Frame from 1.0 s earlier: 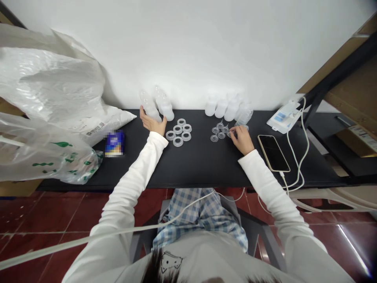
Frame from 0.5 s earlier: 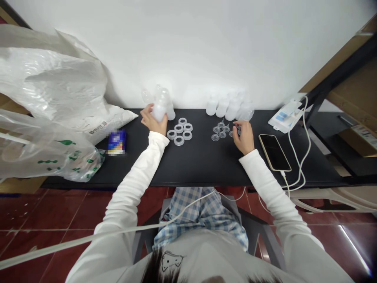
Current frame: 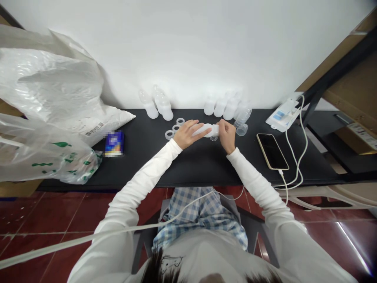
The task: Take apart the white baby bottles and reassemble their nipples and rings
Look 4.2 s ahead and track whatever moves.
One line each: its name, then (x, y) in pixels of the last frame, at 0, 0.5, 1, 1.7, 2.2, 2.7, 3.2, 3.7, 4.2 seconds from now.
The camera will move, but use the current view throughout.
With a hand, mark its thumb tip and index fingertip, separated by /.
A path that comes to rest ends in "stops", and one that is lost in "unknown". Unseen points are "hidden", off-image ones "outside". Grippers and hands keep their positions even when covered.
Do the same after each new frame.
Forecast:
white baby bottle: (203, 130) (200, 136) (192, 135) (183, 122) (191, 121) (192, 122) (196, 113) (210, 111) (210, 111)
clear bottle cap: (221, 130) (224, 135) (217, 138) (248, 122) (250, 124) (254, 123) (253, 124) (236, 116) (219, 125)
white screw ring: (216, 130) (217, 135) (209, 136) (241, 121) (243, 125) (246, 122) (247, 126) (229, 115) (213, 127)
clear silicone nipple: hidden hidden (215, 137) (246, 122) hidden hidden hidden hidden (217, 126)
left hand: (201, 134)/(207, 130) (205, 139)/(204, 129) (188, 120)/(193, 129) (178, 112)/(182, 120) (187, 121)/(188, 117) (188, 122)/(189, 117) (197, 121)/(191, 111) (209, 120)/(205, 109) (213, 131)/(211, 131)
right hand: (220, 117)/(215, 130) (224, 127)/(213, 130) (209, 141)/(206, 141) (239, 126)/(242, 120) (240, 124)/(247, 116) (251, 116)/(252, 116) (259, 112)/(250, 118) (239, 110)/(235, 110) (219, 116)/(218, 121)

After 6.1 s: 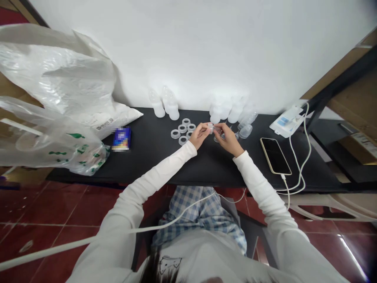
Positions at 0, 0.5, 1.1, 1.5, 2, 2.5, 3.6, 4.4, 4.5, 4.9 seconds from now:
white baby bottle: (173, 111) (173, 111) (173, 111) (173, 111) (172, 105) (197, 122) (189, 130) (187, 132) (182, 126) (187, 118)
clear bottle cap: (170, 96) (170, 96) (170, 96) (170, 96) (170, 93) (217, 125) (213, 133) (211, 138) (222, 134) (225, 133)
white screw ring: (210, 128) (202, 132) (171, 137) (172, 139) stops
white screw ring: (171, 102) (171, 102) (171, 102) (171, 102) (171, 98) (210, 124) (205, 131) (204, 135) (214, 130) (217, 129)
clear silicone nipple: hidden hidden hidden hidden hidden (215, 126) (211, 132) (209, 137) (220, 133) (223, 132)
left hand: (211, 128)/(208, 131) (205, 123)/(204, 131) (173, 138)/(164, 136) (174, 135)/(168, 130) (177, 112)/(167, 107) (195, 125)/(200, 120) (189, 113)/(192, 127) (190, 115)/(190, 132) (183, 109)/(185, 127) (184, 110)/(188, 115)
right hand: (213, 132)/(213, 127) (206, 134)/(208, 135) (213, 131)/(209, 129) (211, 130)/(210, 126) (209, 132)/(206, 131) (224, 121)/(219, 115) (209, 135)/(204, 135) (204, 143)/(203, 147) (212, 136)/(209, 139) (217, 131)/(218, 124)

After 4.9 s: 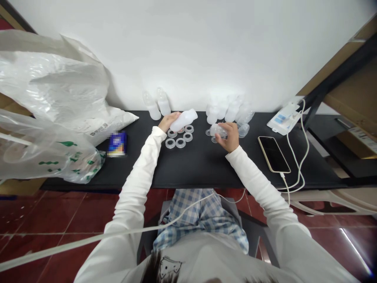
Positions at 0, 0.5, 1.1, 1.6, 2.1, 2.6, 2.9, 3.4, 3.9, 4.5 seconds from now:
white baby bottle: (183, 120) (196, 113) (205, 111) stops
clear bottle cap: (223, 134) (226, 134) (227, 133) (230, 128) (224, 131) (210, 130) (213, 137) (248, 124) (247, 128) (247, 128)
white screw ring: (214, 130) (217, 134) (218, 133) (222, 127) (216, 131) (203, 129) (206, 135) (206, 127) (208, 128) (200, 135)
clear silicone nipple: (220, 132) (223, 134) (224, 133) (218, 132) (213, 131) (207, 130) (210, 136) (211, 127) (213, 130) (218, 135)
left hand: (180, 111)/(185, 117) (200, 120)/(194, 112) (208, 116)/(202, 109) (219, 134)/(217, 133) (215, 129)/(210, 134) (205, 119)/(198, 129) (211, 124)/(204, 134) (207, 127)/(203, 130) (209, 129)/(203, 131) (205, 131)/(200, 135)
right hand: (214, 132)/(216, 125) (222, 130)/(219, 129) (222, 129)/(220, 128) (226, 121)/(226, 126) (222, 123)/(220, 129) (208, 135)/(203, 131) (221, 140)/(208, 142) (242, 124)/(250, 117) (213, 133)/(214, 127) (218, 140)/(217, 136)

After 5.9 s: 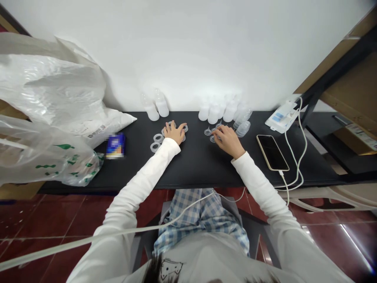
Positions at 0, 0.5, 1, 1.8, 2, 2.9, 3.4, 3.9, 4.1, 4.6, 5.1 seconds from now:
white baby bottle: (152, 112) (152, 112) (144, 110) (206, 127) (201, 138) (197, 125) (204, 113) stops
clear bottle cap: (145, 97) (145, 97) (152, 103) (225, 125) (223, 128) (237, 115) (247, 120) (220, 126) (221, 128) (217, 130) (216, 127)
white screw ring: (148, 103) (148, 103) (149, 106) (218, 126) (216, 131) (231, 115) (242, 119) (215, 127) (214, 129) (209, 132) (210, 129)
left hand: (183, 130)/(183, 124) (172, 121)/(158, 110) (154, 113)/(140, 105) (208, 133)/(207, 122) (209, 128)/(210, 142) (201, 116)/(202, 123) (205, 121)/(199, 112) (216, 125)/(216, 122) (210, 121)/(213, 124) (205, 116)/(209, 130) (210, 126)/(209, 130)
right hand: (215, 135)/(212, 134) (216, 134)/(213, 133) (220, 131)/(216, 131) (216, 114)/(211, 122) (212, 121)/(209, 123) (223, 119)/(231, 109) (250, 112)/(249, 112) (220, 114)/(220, 125) (220, 114)/(221, 127) (211, 121)/(215, 128) (216, 113)/(216, 123)

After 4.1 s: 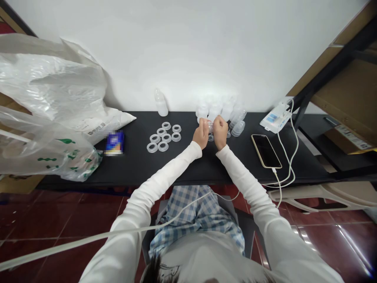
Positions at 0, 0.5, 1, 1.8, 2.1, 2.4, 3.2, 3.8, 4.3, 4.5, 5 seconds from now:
clear bottle cap: (216, 126) (213, 128) (213, 125) (201, 134) (202, 138) (204, 141) (234, 126) (244, 124) stops
white screw ring: (210, 126) (205, 129) (207, 126) (194, 134) (196, 138) (198, 141) (201, 141) (198, 130) (196, 130) (197, 134) (197, 140)
clear silicone nipple: hidden hidden hidden (198, 134) (201, 138) (202, 141) (202, 141) (202, 130) (201, 130) (202, 133) (227, 118)
left hand: (207, 120)/(210, 123) (202, 116)/(206, 129) (207, 125)/(206, 129) (197, 126)/(196, 129) (201, 131)/(200, 135) (205, 134)/(203, 138) (203, 129)/(198, 138) (200, 128)/(194, 132) (201, 127)/(198, 126) (200, 127)/(197, 130) (199, 140)/(193, 136)
right hand: (217, 114)/(218, 126) (207, 120)/(211, 127) (212, 113)/(213, 122) (194, 137)/(196, 133) (202, 142)/(198, 141) (210, 143)/(203, 149) (237, 134)/(228, 131) (238, 120)/(247, 118) (199, 133)/(202, 129) (202, 135)/(201, 132) (226, 122)/(224, 118)

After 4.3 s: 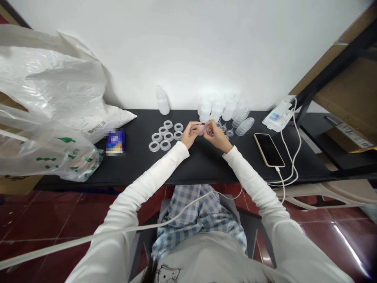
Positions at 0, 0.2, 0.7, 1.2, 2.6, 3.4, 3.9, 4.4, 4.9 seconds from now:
white baby bottle: (163, 105) (163, 105) (163, 105) (163, 105) (163, 105) (174, 105) (199, 128) (188, 138) (191, 123)
clear bottle cap: (159, 90) (159, 90) (159, 90) (159, 90) (159, 90) (185, 98) (217, 126) (214, 138) (237, 127)
white screw ring: (200, 129) (200, 133) (200, 139) (195, 136) (180, 136) stops
white screw ring: (161, 96) (161, 96) (161, 96) (161, 96) (161, 96) (181, 101) (211, 126) (206, 137) (230, 127)
clear silicone nipple: (204, 129) (205, 131) (230, 117) (230, 124) hidden hidden hidden hidden hidden
clear silicone nipple: (160, 92) (160, 92) (160, 92) (160, 92) (160, 92) (185, 99) (197, 116) (212, 137) (235, 127)
left hand: (204, 126)/(201, 125) (203, 126)/(200, 129) (202, 139)/(195, 135) (199, 135)/(194, 126) (181, 130)/(172, 123) (177, 111)/(173, 99) (199, 131)/(204, 124) (193, 125)/(192, 143) unknown
right hand: (202, 132)/(205, 128) (205, 134)/(204, 131) (229, 120)/(227, 116) (230, 122)/(227, 122) (218, 123)/(217, 123) (218, 128)/(215, 123) (215, 113)/(207, 126) (207, 144)/(203, 143) (226, 130)/(229, 120)

